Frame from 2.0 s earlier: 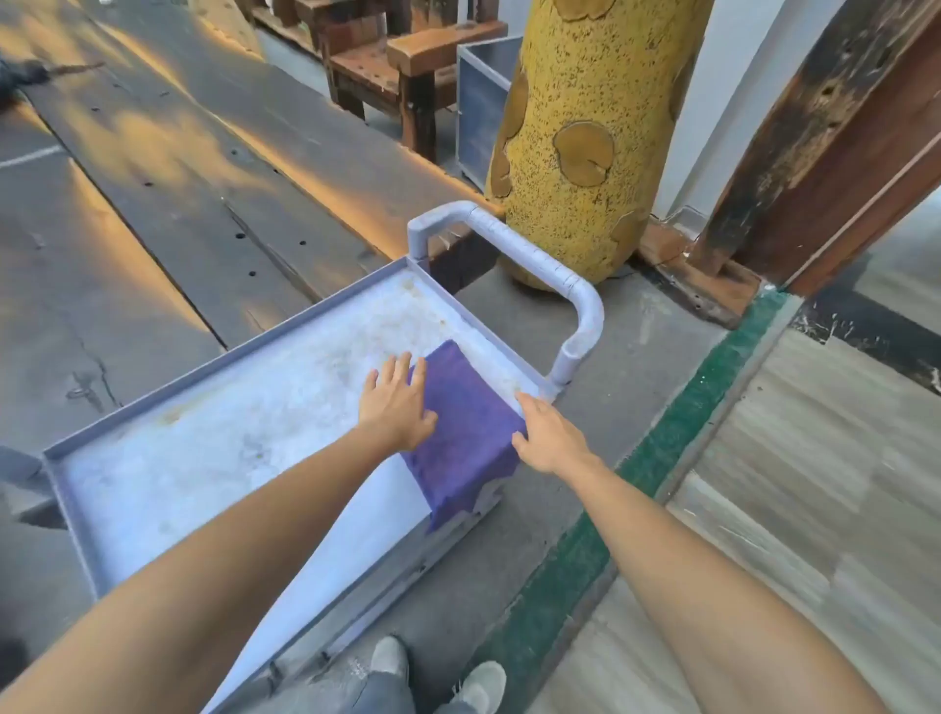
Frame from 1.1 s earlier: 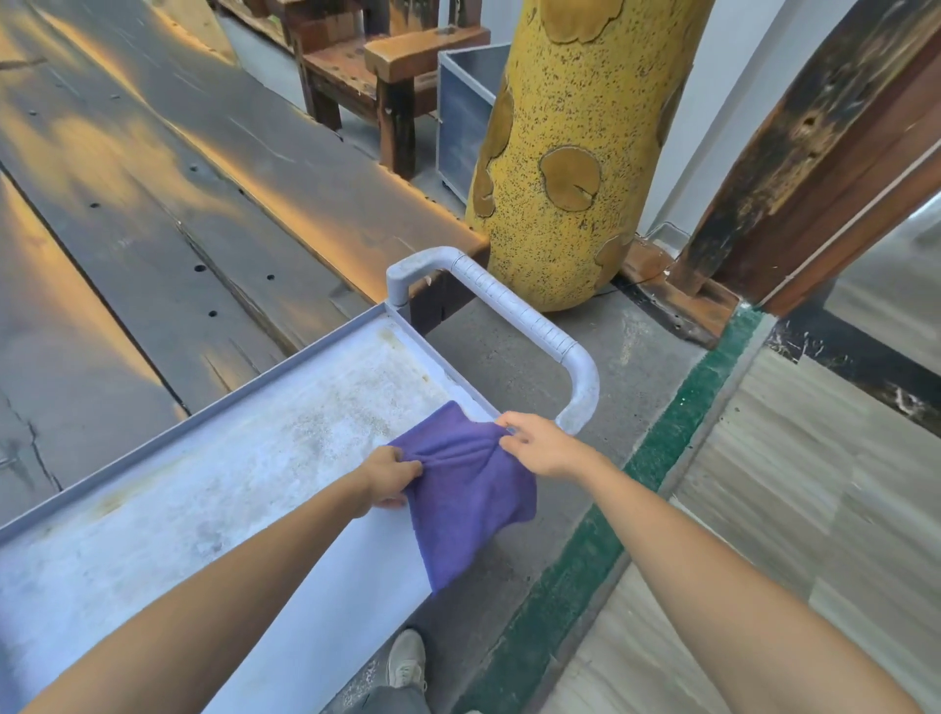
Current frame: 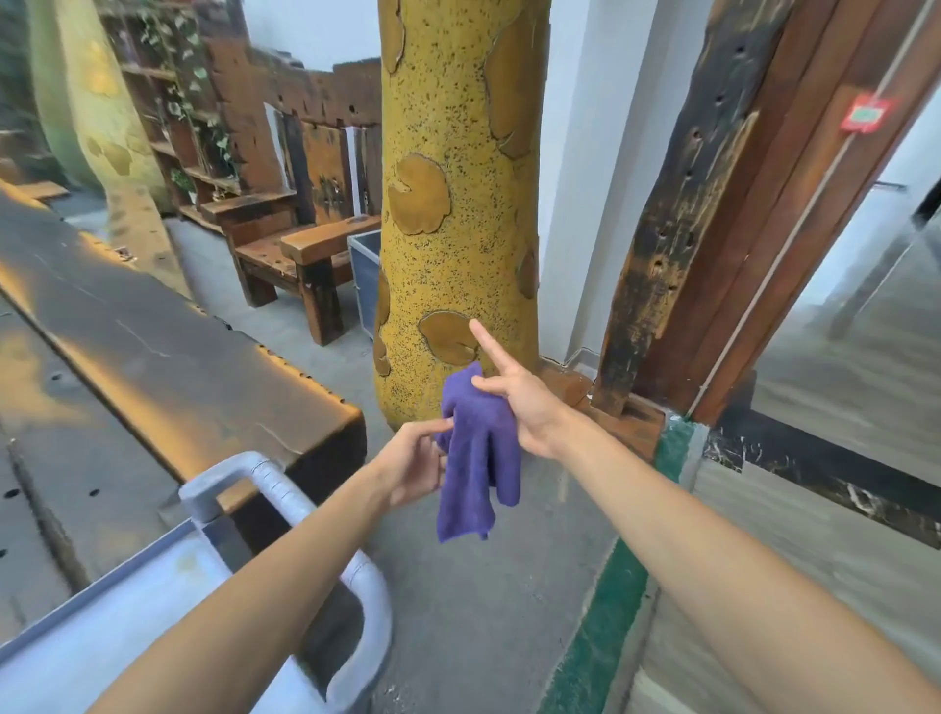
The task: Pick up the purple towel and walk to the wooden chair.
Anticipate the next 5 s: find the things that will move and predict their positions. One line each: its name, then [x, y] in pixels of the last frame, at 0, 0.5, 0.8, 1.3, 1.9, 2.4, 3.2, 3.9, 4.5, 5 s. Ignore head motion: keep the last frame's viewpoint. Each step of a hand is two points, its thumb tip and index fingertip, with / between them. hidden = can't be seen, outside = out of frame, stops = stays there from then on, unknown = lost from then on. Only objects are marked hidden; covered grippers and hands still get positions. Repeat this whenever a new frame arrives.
purple towel: [476, 448] [493, 381] [459, 337] [396, 289] [321, 238] [298, 231] [243, 200] [241, 163] [224, 136] [219, 108]
left hand: [463, 432]/[473, 433] [468, 364]/[460, 369] [432, 323]/[421, 325] [373, 286]/[369, 288] [290, 236]/[290, 239] [269, 226]/[272, 230] [221, 198]/[218, 201] [223, 163]/[221, 163] [207, 135]/[206, 136] [208, 94]/[211, 96]
right hand: [472, 384]/[467, 327] [536, 354]/[504, 336] [491, 315]/[478, 315] [409, 278]/[412, 279] [340, 221]/[332, 224] [320, 216]/[316, 218] [266, 191]/[270, 193] [265, 160]/[266, 165] [243, 131]/[241, 135] [241, 100]/[237, 100]

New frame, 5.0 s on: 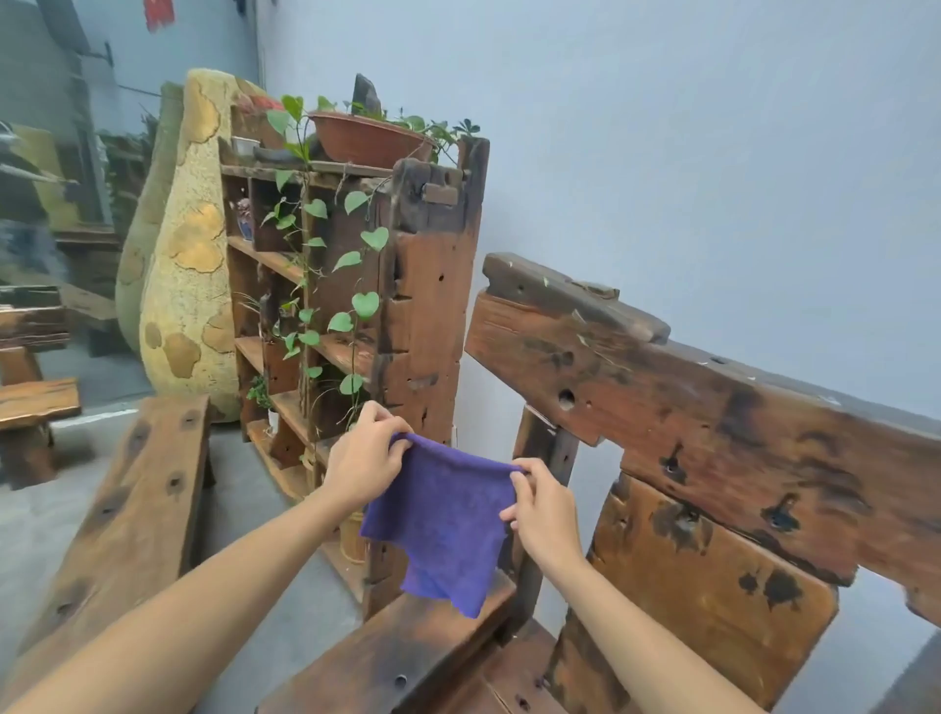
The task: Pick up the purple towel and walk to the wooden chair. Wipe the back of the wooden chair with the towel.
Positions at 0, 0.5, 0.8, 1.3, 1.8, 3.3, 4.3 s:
purple towel: [441, 518] [467, 337] [490, 268] [523, 267] [549, 283] [687, 362] [833, 413]
left hand: [403, 437]/[409, 438] [439, 296]/[447, 297] [464, 221]/[471, 223] [516, 250]/[520, 259] [543, 280]/[553, 270] [686, 361]/[682, 344] [790, 410]/[838, 391]
right hand: [520, 475]/[505, 473] [521, 316]/[509, 305] [530, 234]/[529, 224] [520, 270]/[530, 258] [551, 289]/[564, 274] [690, 369]/[707, 349] [800, 438]/[843, 422]

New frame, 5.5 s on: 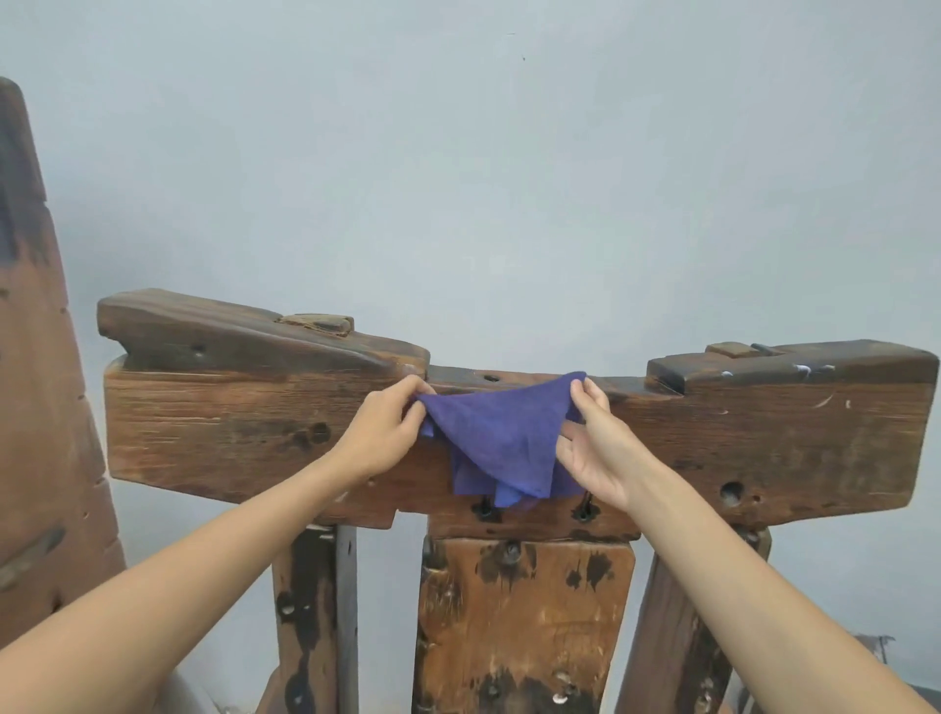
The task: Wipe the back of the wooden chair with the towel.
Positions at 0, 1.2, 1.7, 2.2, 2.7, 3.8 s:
purple towel: [504, 437] [320, 531] [304, 521] [252, 508] [300, 505] [254, 346]
left hand: [419, 404]/[434, 407] [316, 420]/[290, 408] [217, 369]/[228, 394] [289, 350]/[317, 343] [281, 447]/[310, 442] [93, 209]/[111, 220]
right hand: [566, 386]/[579, 374] [477, 460]/[468, 471] [350, 489]/[343, 504] [283, 446]/[247, 400] [330, 354]/[332, 346] [325, 224]/[337, 232]

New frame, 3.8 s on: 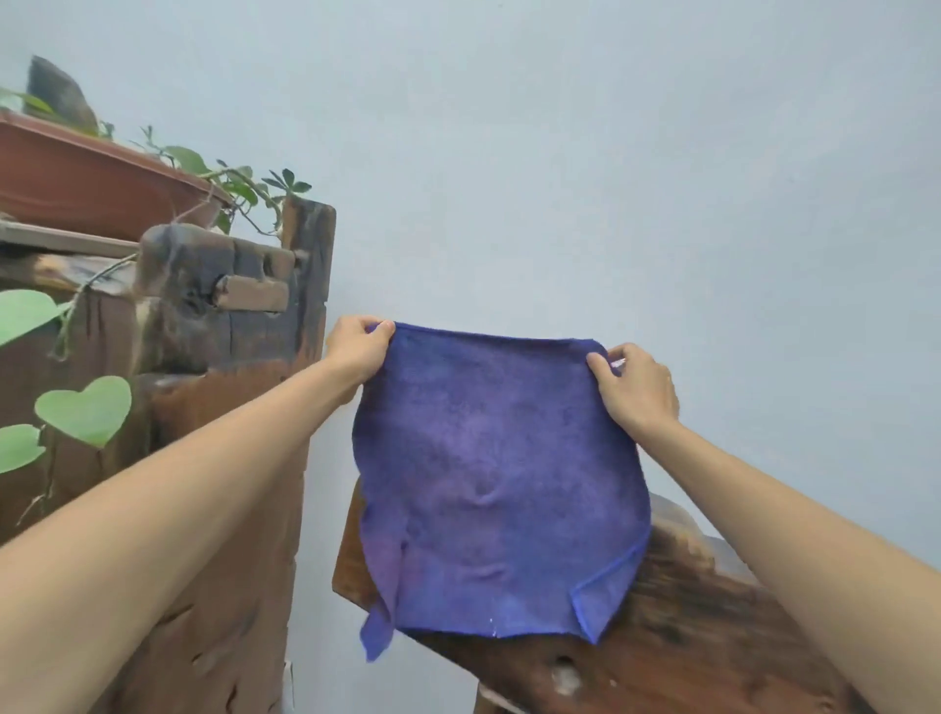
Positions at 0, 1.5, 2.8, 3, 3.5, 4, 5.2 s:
purple towel: [500, 478] [442, 545] [603, 607] [668, 635] [519, 594] [564, 630] [484, 679]
left hand: [385, 324]/[395, 335] [329, 521]/[359, 544] [477, 417]/[443, 427] [485, 419]/[455, 419] [486, 477]/[486, 456] [531, 547]/[532, 542] [432, 520]/[443, 519]
right hand: [595, 355]/[599, 362] [379, 563]/[355, 532] [597, 496]/[617, 498] [662, 498]/[659, 529] [527, 498]/[536, 467] [626, 575]/[655, 502] outside/[602, 691]

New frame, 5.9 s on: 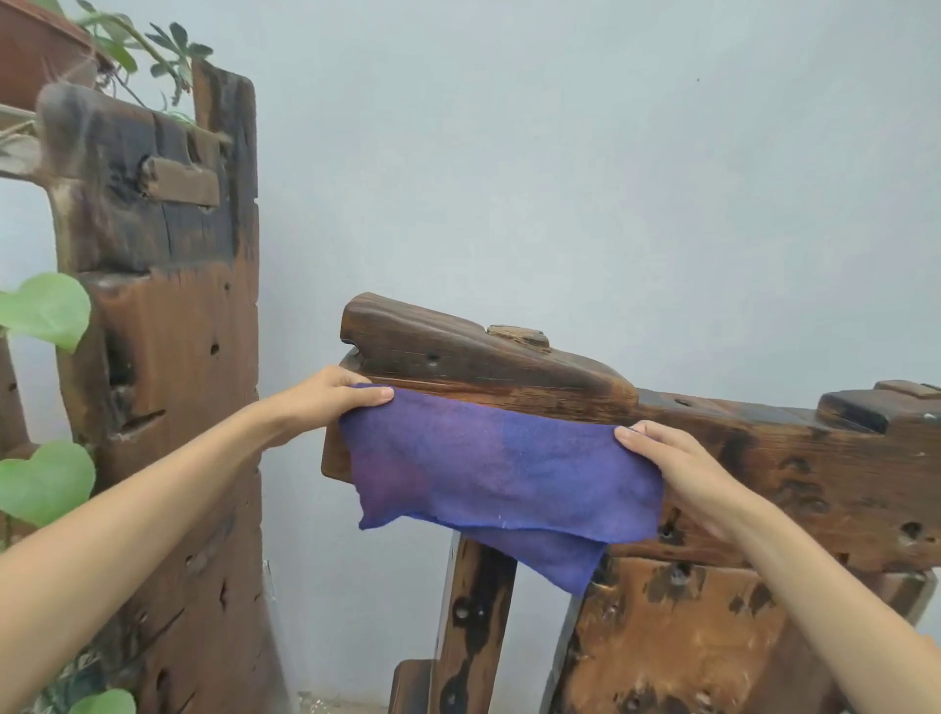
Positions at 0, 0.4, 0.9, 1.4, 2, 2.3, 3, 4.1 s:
purple towel: [503, 474] [492, 490] [458, 459] [487, 409] [424, 397] [359, 423] [507, 434] [591, 460]
left hand: [395, 391]/[385, 419] [497, 363]/[507, 410] [454, 389]/[473, 394] [443, 362]/[447, 357] [377, 333]/[368, 337] [317, 335]/[348, 351] [395, 311]/[388, 288] [448, 316]/[434, 340]
right hand: [614, 430]/[636, 455] [514, 387]/[494, 403] [512, 464]/[509, 451] [560, 357]/[549, 350] [412, 356]/[407, 325] [327, 399]/[334, 344] [502, 409]/[522, 369] [599, 438]/[625, 434]

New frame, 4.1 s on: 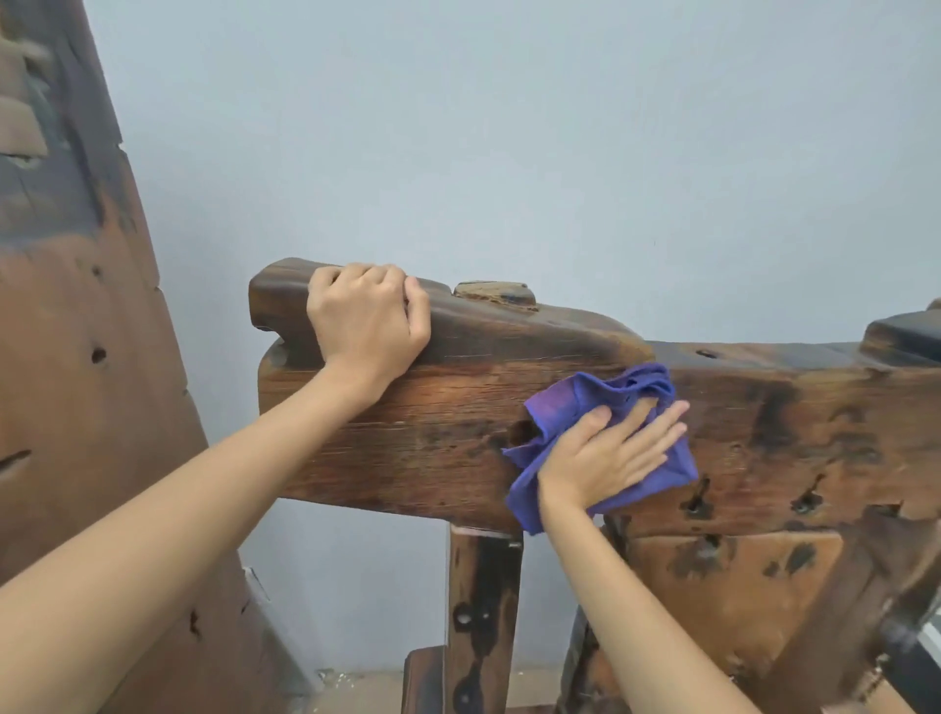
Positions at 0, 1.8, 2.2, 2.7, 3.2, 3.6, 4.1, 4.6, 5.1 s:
purple towel: [600, 439] [344, 412] [604, 370] [594, 354] [736, 396] [721, 402] [798, 368] [897, 411] [570, 497]
left hand: [396, 279]/[384, 313] [219, 285]/[257, 302] [450, 270]/[415, 294] [468, 242]/[423, 298] [484, 265]/[451, 273] [688, 320]/[623, 345] [699, 298]/[614, 339] [657, 312]/[589, 336] [660, 306]/[601, 333]
right hand: [608, 412]/[639, 401] [287, 450]/[259, 429] [537, 332]/[532, 283] [541, 289]/[539, 316] [672, 326]/[662, 349] [669, 335]/[645, 349] [735, 339]/[735, 359] [856, 401]/[878, 362] [531, 519]/[517, 470]

